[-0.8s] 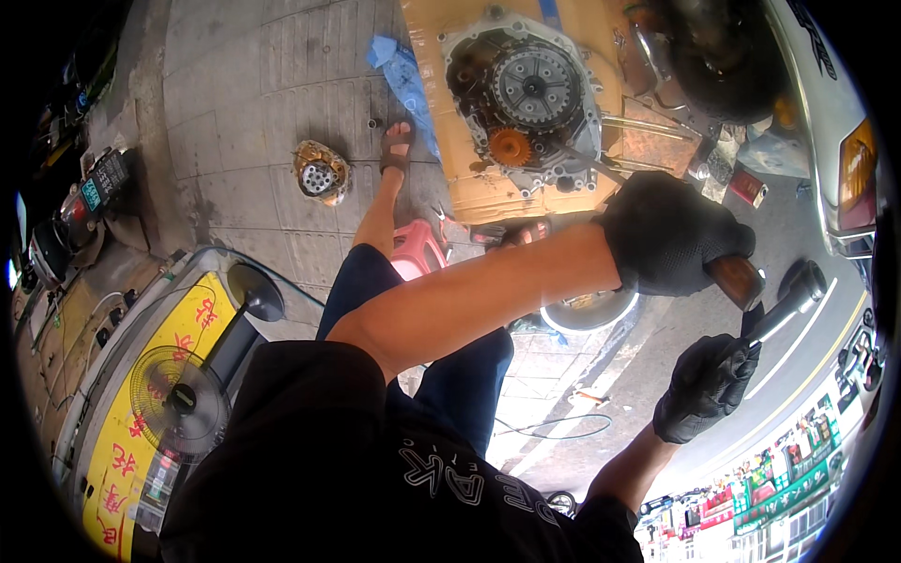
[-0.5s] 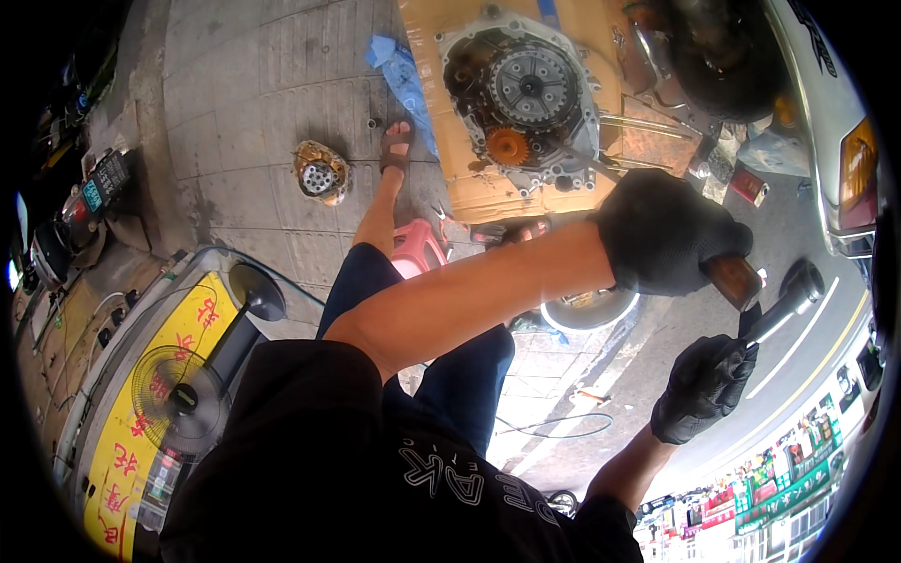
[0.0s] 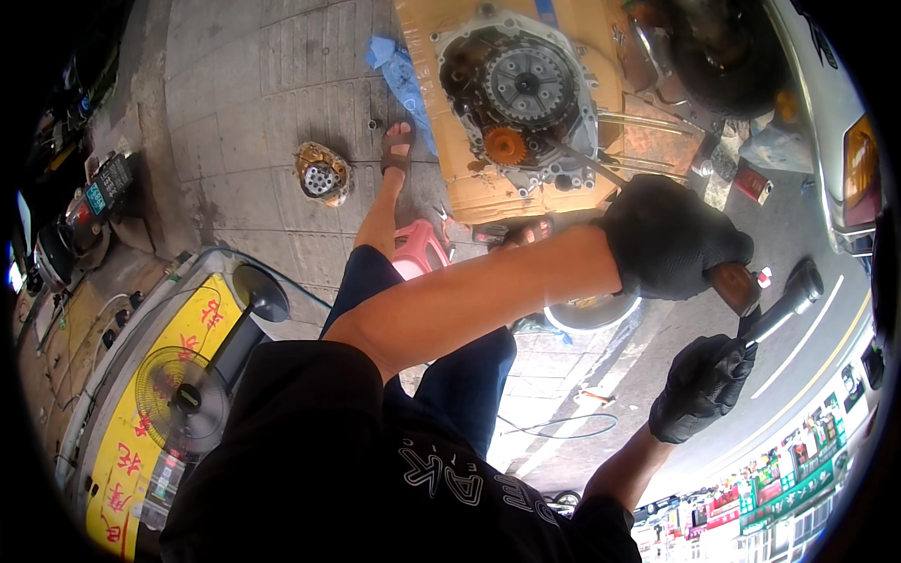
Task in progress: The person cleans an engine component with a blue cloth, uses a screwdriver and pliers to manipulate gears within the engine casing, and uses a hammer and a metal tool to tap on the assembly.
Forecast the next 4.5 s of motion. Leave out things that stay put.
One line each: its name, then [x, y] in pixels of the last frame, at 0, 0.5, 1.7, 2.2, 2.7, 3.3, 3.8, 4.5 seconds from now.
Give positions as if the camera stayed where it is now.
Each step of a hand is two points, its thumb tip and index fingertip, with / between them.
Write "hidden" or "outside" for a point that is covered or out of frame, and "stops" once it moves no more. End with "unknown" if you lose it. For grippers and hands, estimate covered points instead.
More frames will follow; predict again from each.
long screwdriver with wooden handle: [729, 283] [726, 278] [719, 282] [717, 281] [717, 272] [711, 299] [715, 297] [541, 290]
chrome socket wrench: [773, 318] [771, 320] [763, 321] [758, 321] [733, 298] [751, 329] [756, 340] [533, 325]
left hand: [714, 271]/[723, 264] [702, 271]/[712, 257] [697, 268]/[711, 260] [696, 269]/[705, 261] [703, 272]/[706, 256] [694, 284]/[712, 279] [694, 286]/[712, 272] [558, 310]/[572, 285]
right hand: [718, 357]/[721, 336] [716, 358]/[720, 341] [722, 365]/[720, 340] [710, 362]/[708, 350] [714, 357]/[725, 357] [706, 369]/[706, 349] [715, 378]/[716, 364] [549, 283]/[545, 285]

